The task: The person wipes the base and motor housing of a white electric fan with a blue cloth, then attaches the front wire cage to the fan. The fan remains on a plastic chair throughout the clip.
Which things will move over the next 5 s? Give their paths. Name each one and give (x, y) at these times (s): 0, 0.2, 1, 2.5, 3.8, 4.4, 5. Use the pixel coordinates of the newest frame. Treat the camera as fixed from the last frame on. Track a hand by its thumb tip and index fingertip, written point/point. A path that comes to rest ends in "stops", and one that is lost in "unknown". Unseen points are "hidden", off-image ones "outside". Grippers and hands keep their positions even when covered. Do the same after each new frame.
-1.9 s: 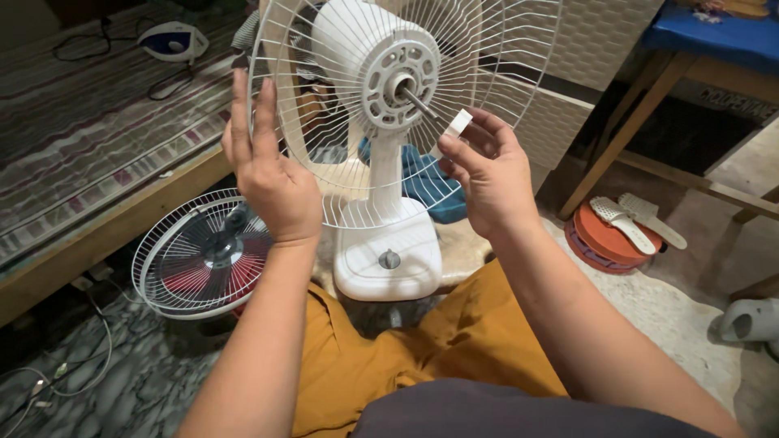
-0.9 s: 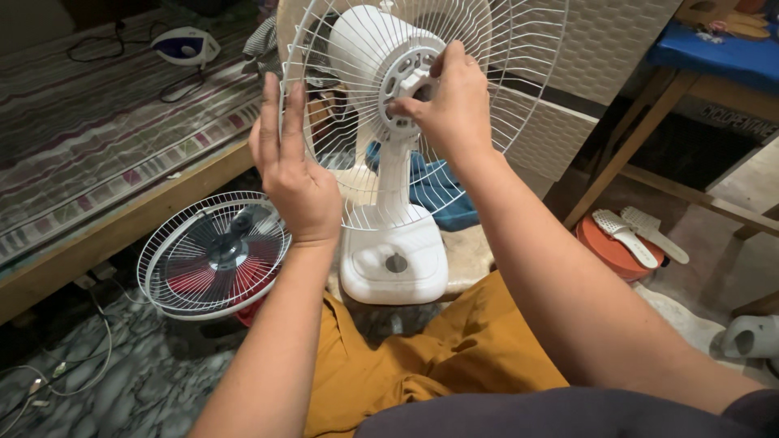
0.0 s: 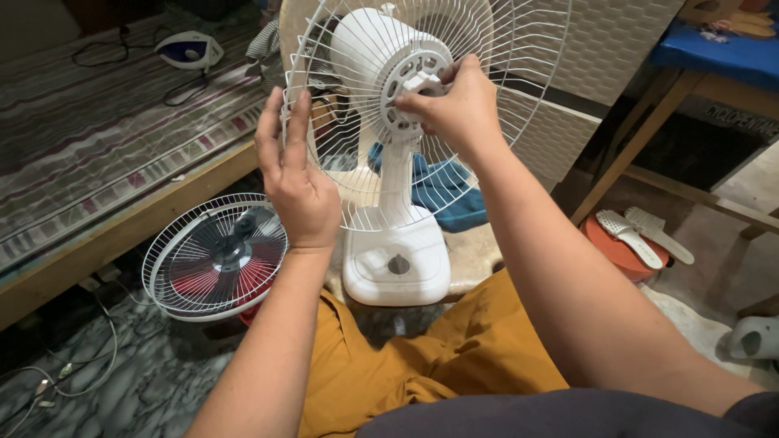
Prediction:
left hand: (301, 158)/(305, 93) (300, 160)/(305, 93) (291, 155)/(277, 88) outside unknown
right hand: (402, 94)/(444, 82) (418, 74)/(431, 103) (414, 81)/(421, 99) (411, 82)/(442, 70) (406, 85)/(434, 74) (406, 85)/(436, 70) (407, 79)/(432, 67)

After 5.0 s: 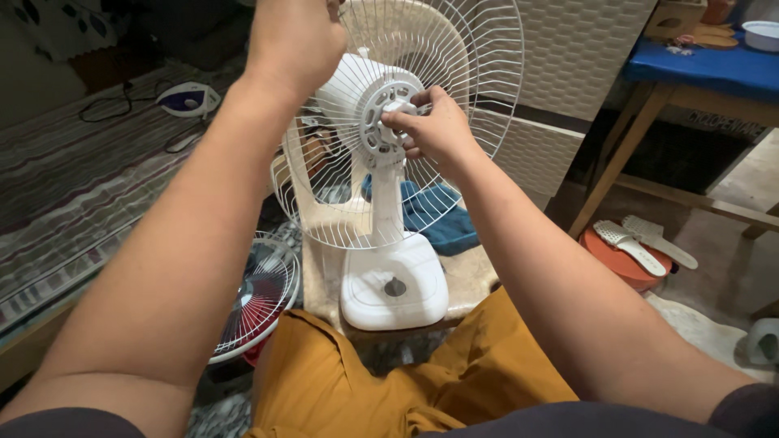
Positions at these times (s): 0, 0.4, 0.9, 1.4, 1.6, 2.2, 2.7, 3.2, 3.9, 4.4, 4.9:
left hand: (326, 22)/(331, 13) (334, 25)/outside (343, 10)/(335, 8) (362, 42)/(364, 75) (367, 62)/(363, 58) (367, 61)/(362, 49) (366, 65)/(366, 58) (362, 69)/(360, 62) (321, 26)/(352, 18) (324, 70)/outside (305, 77)/outside
right hand: (384, 116)/(408, 103) (385, 118)/(410, 103) (387, 116)/(412, 103) (390, 112)/(411, 103) (391, 112)/(412, 106) (392, 114)/(413, 104) (395, 109)/(409, 105) (395, 109)/(410, 108) (408, 97)/(417, 104) (407, 100)/(412, 108) (398, 104)/(408, 103)

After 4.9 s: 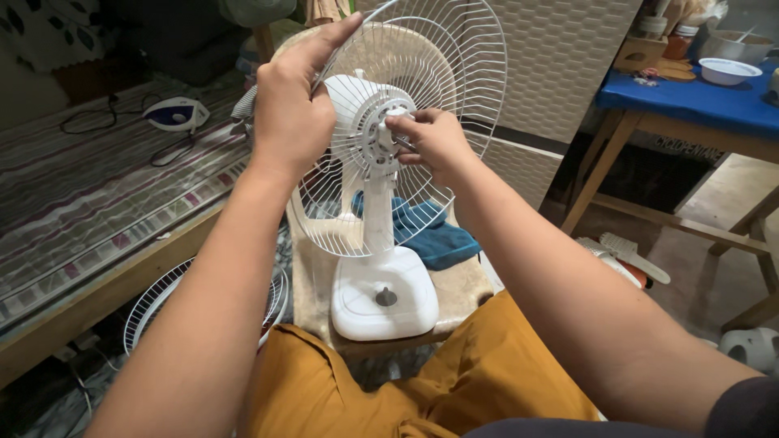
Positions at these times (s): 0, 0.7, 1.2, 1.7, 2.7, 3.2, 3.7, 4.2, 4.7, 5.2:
white wire fan cage: (393, 125) (391, 127) (396, 126) (396, 124) (396, 132) (393, 134) (386, 135) (395, 130) (409, 123) (410, 122)
left hand: (311, 91)/(355, 13) (306, 77)/(337, 7) (321, 59)/(330, 8) (405, 290)/(362, 260) (399, 236)/(371, 202) (396, 241)/(374, 202) (386, 240)/(374, 215) (268, 75)/(311, 90) (299, 105)/(317, 35) (295, 96)/(319, 38)
right hand: (391, 121)/(399, 121) (384, 120)/(404, 116) (387, 119)/(407, 113) (387, 115)/(405, 116) (398, 118)/(418, 121) (400, 118)/(418, 124) (395, 119)/(405, 127) (394, 117)/(404, 125) (390, 128)/(423, 116) (388, 134)/(416, 111)

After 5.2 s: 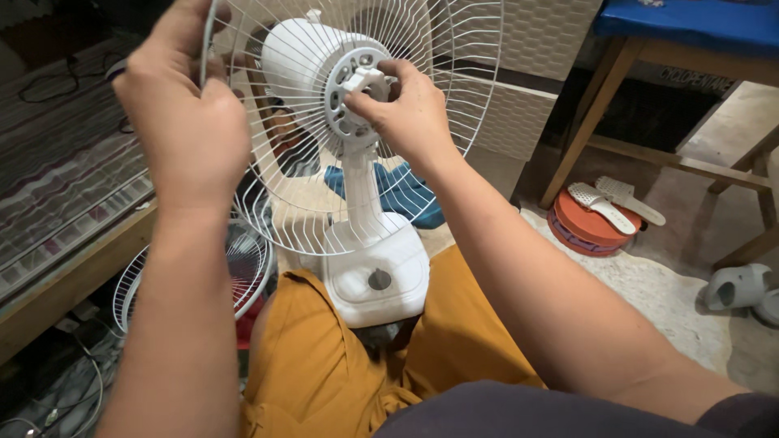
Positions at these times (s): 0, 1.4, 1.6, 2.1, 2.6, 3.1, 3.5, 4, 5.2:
white plastic lock nut: (364, 85) (406, 133) (399, 127) (406, 176) (406, 151) (371, 105) (361, 95) (360, 97) (357, 86)
left hand: (210, 62)/outside (203, 63)/outside (201, 65)/outside (194, 37)/outside (200, 50)/outside (204, 41)/outside (193, 37)/(211, 24) (194, 33)/(208, 22) (195, 35)/outside
right hand: (348, 99)/(381, 66) (402, 135)/(410, 110) (400, 145)/(411, 112) (407, 179)/(412, 158) (396, 168)/(418, 133) (368, 129)/(388, 82) (356, 114)/(377, 75) (354, 121)/(371, 79) (332, 96)/(373, 68)

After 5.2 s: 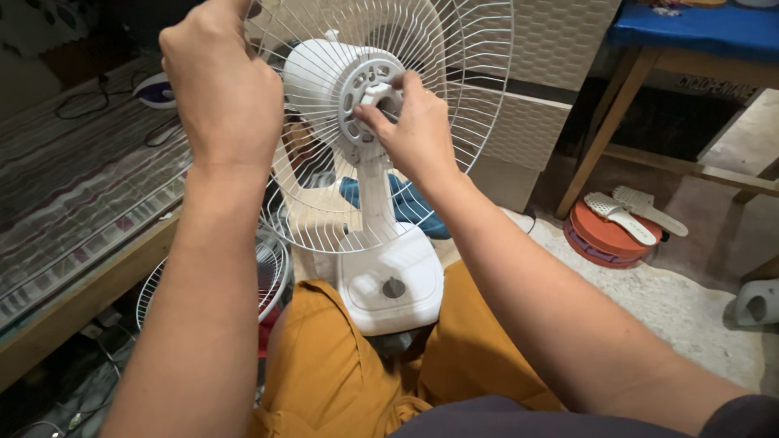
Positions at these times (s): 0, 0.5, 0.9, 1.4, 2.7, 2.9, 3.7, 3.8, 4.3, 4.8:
right hand: (356, 107)/(395, 81) (363, 135)/(383, 91) (356, 135)/(393, 86) (354, 128)/(400, 96) (375, 133)/(401, 84) (372, 135)/(396, 86) (356, 119)/(392, 88) (360, 132)/(393, 92) (358, 123)/(397, 85) (360, 125)/(396, 100)

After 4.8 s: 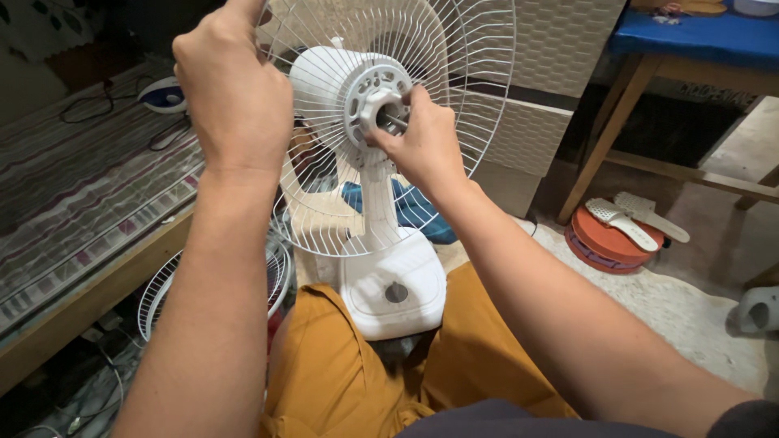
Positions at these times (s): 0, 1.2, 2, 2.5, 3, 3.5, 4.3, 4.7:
left hand: (246, 52)/outside (246, 54)/outside (243, 58)/(259, 8) (241, 54)/outside (245, 55)/outside (245, 55)/outside (245, 59)/(258, 7) (244, 59)/(258, 10)
right hand: (365, 129)/(400, 104) (359, 111)/(402, 94) (366, 113)/(399, 120) (371, 135)/(400, 92) (381, 152)/(404, 110) (367, 132)/(398, 98) (365, 131)/(397, 107) (365, 138)/(396, 94)

